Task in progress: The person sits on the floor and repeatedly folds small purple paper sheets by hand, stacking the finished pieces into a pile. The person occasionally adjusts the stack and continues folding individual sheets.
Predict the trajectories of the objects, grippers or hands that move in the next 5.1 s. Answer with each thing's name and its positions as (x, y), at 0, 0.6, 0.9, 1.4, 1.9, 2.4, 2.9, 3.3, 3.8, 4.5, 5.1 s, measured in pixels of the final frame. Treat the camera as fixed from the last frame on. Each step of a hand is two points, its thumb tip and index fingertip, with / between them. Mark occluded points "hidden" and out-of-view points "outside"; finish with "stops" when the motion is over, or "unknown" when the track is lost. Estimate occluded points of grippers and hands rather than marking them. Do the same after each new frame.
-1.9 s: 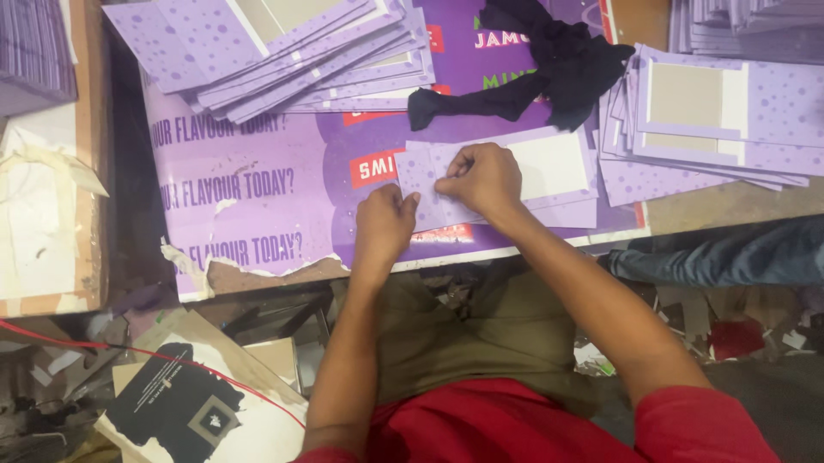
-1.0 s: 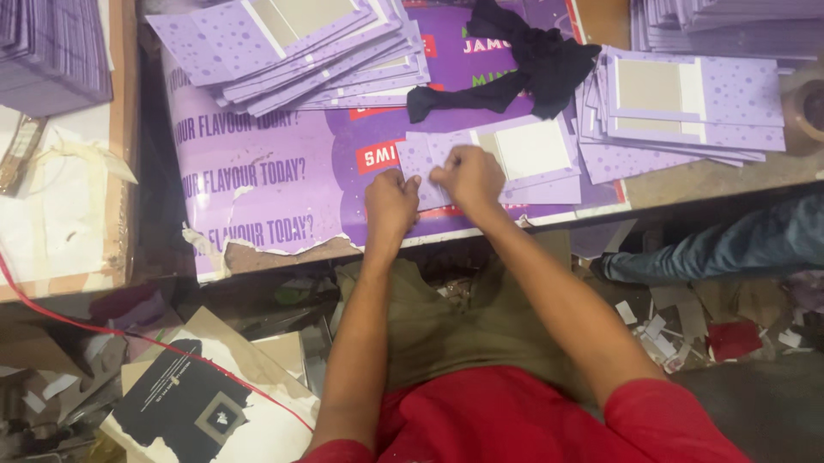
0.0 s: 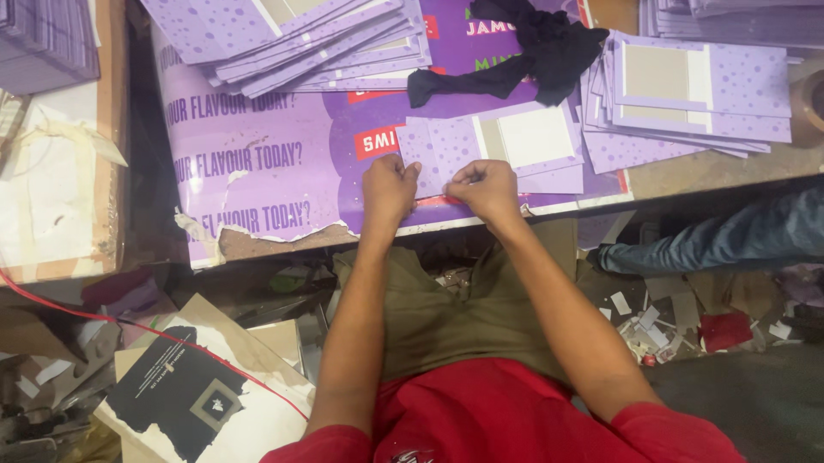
purple dotted paper card: (489, 150) (491, 151) (489, 144) (488, 149) outside (225, 19) stops
purple dotted paper card: (543, 183) (543, 183) (543, 183) (543, 183) (499, 153) (496, 151) (498, 160) (486, 145) (481, 170) (492, 176) (485, 184)
left hand: (418, 162)/(407, 181) (417, 164)/(406, 181) (444, 160)/(435, 162) (443, 165)/(432, 157) (189, 12)/(184, 16) (431, 140)/(399, 131) (425, 119)/(397, 127) (394, 132)/(398, 141) (415, 179)/(409, 166) (427, 184)/(416, 198) (408, 196)/(390, 195)
right hand: (449, 189)/(454, 185) (448, 183)/(454, 182) (447, 180)/(456, 183) (451, 186)/(457, 191) (469, 184)/(479, 191) (502, 187)/(545, 136) (535, 161)/(596, 116) (544, 196)/(537, 197) (541, 212)/(544, 210) (470, 181)/(473, 176) (475, 176)/(476, 167)

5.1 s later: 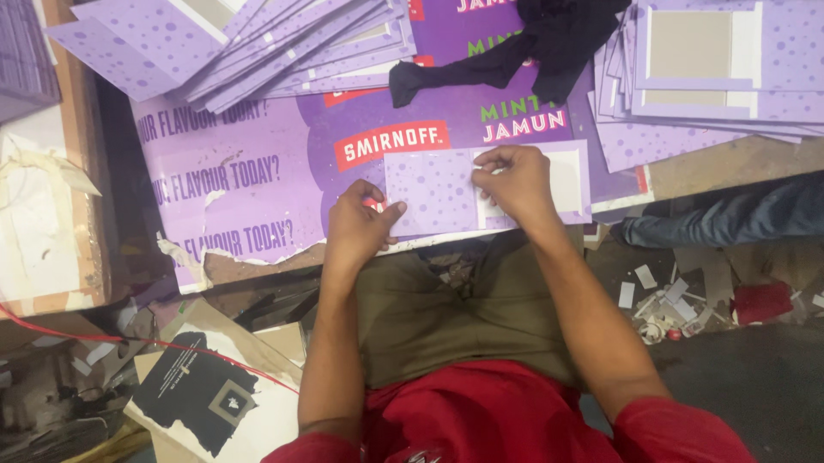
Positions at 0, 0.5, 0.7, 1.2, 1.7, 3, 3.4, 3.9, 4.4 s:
purple dotted paper card: (487, 190) (481, 168) (484, 162) (476, 163) (480, 160) (474, 167) (470, 160) stops
left hand: (402, 205)/(384, 204) (407, 203)/(394, 197) (411, 171)/(408, 154) (404, 169)/(399, 161) (402, 169)/(398, 168) (399, 173)/(381, 185) (397, 169)/(382, 196) (404, 176)/(379, 198) (398, 172)/(380, 197)
right hand: (477, 176)/(478, 165) (466, 141)/(471, 138) (463, 138)/(473, 138) (463, 165)/(474, 163) (474, 195)/(480, 196) (445, 173)/(449, 162) (416, 152)/(421, 143) (413, 146)/(428, 142) (413, 165)/(425, 163)

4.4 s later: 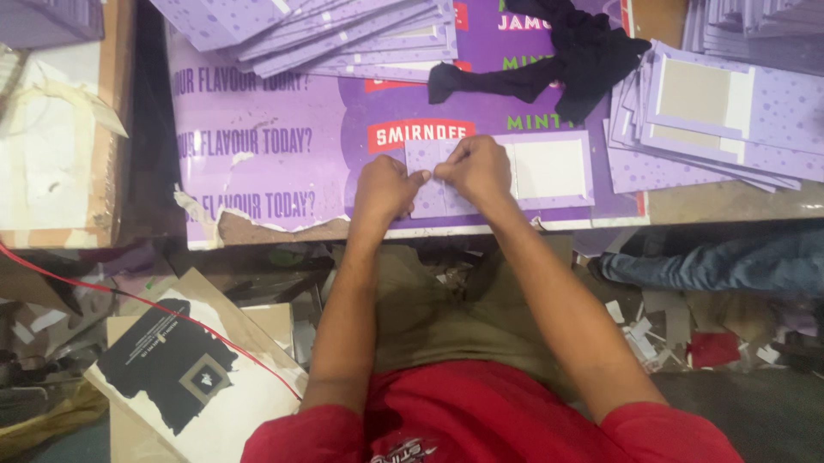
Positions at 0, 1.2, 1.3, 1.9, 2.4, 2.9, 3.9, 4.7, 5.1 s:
purple dotted paper card: (498, 174) (511, 183) (511, 186) (516, 183) outside outside (310, 11) hidden hidden
bundle of folded purple cards: (324, 33) (324, 33) (324, 33) (324, 33) (324, 33) (296, 12) (310, 15) (368, 123) (378, 133)
left hand: (427, 174)/(406, 195) (459, 171)/(447, 181) (449, 168)/(435, 171) (459, 166)/(444, 153) outside outside (227, 12)/(199, 18) (296, 195)/(259, 110) (327, 193)/(292, 136)
right hand: (438, 171)/(451, 170) (449, 227)/(451, 216) (450, 230)/(449, 217) (460, 234)/(459, 217) (465, 228)/(480, 201) outside (373, 6)/outside (436, 152)/(481, 66) (442, 161)/(467, 98)

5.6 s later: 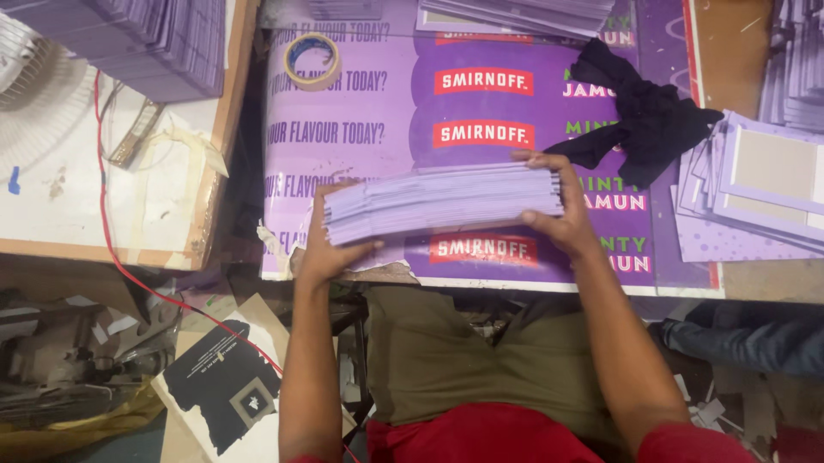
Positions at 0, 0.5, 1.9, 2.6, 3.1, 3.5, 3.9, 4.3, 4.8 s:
bundle of folded purple cards: (443, 203) (442, 208) (434, 215) (379, 217) (427, 216) (431, 205) (430, 185) (446, 164) (443, 185)
left hand: (384, 244)/(351, 188) (390, 248)/(362, 199) (439, 247)/(474, 173) (332, 277)/(285, 223) (373, 242)/(345, 195) (376, 236)/(354, 196) (381, 224)/(358, 173) (399, 213)/(361, 151) (441, 236)/(440, 154)
right hand: (515, 207)/(530, 153) (447, 247)/(446, 174) (489, 266)/(473, 187) (453, 241)/(455, 170) (476, 229)/(489, 173) (487, 221)/(500, 174) (491, 211)/(498, 168) (507, 216)/(519, 153) (437, 237)/(464, 171)

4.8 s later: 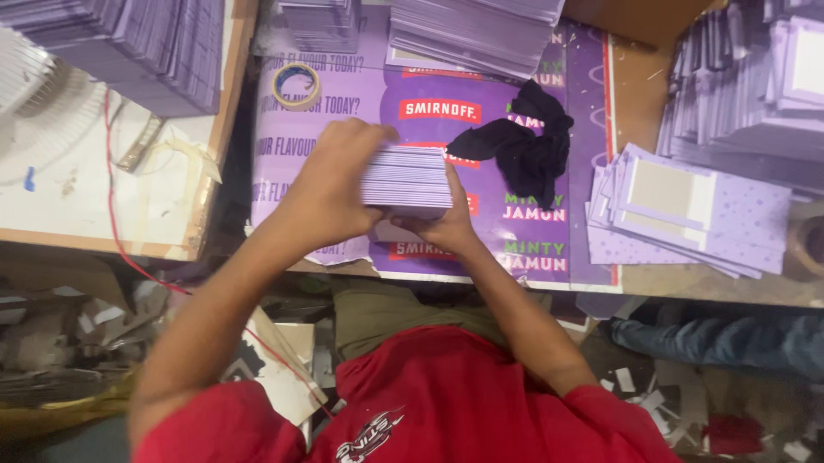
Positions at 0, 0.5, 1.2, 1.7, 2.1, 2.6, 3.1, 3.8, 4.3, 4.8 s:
bundle of folded purple cards: (402, 180) (427, 188) (415, 210) (451, 162) outside outside outside stops
left hand: (387, 205)/(384, 134) (427, 216)/(424, 164) (367, 240)/(335, 184) (401, 131)/(361, 88) outside outside outside (476, 194)/(477, 169) (528, 227)/(527, 204) (532, 227)/(529, 208)
right hand: (392, 218)/(415, 164) (462, 228)/(507, 209) (472, 234)/(499, 186) (516, 167)/(528, 153) outside outside (687, 9)/outside (651, 220)/(677, 211) (632, 270)/(656, 258) (634, 272)/(645, 264)

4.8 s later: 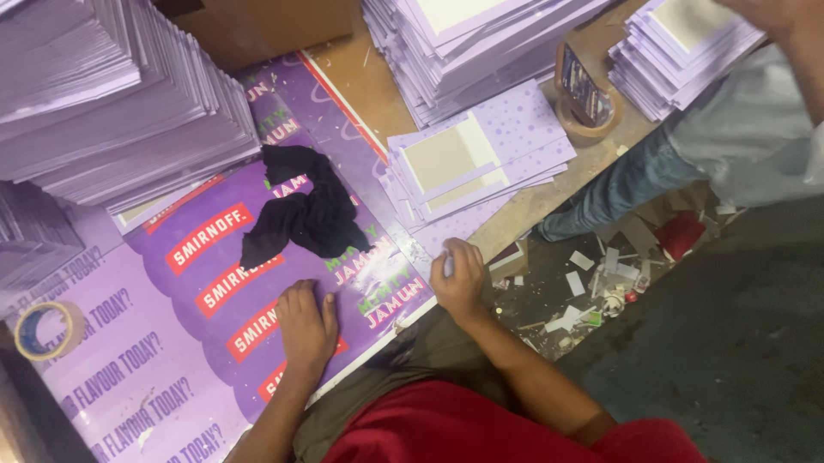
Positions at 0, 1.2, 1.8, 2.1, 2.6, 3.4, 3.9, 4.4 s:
stack of purple cards with white panels: (483, 41) (483, 41) (494, 21) outside (500, 7) (513, 31) (504, 31) (506, 25)
left hand: (331, 294)/(313, 279) (379, 206)/(382, 200) (402, 41)/(413, 59) (404, 34)/(415, 55) (403, 50)/(407, 61) (408, 66)/(407, 78) (403, 56)/(409, 73) (399, 46)/(408, 60)
right hand: (446, 253)/(447, 241) (543, 141)/(532, 124) (520, 69)/(488, 77) (522, 52)/(488, 63) (521, 63)/(501, 54) (537, 81)/(515, 72) (543, 72)/(503, 60) (541, 68)/(504, 73)

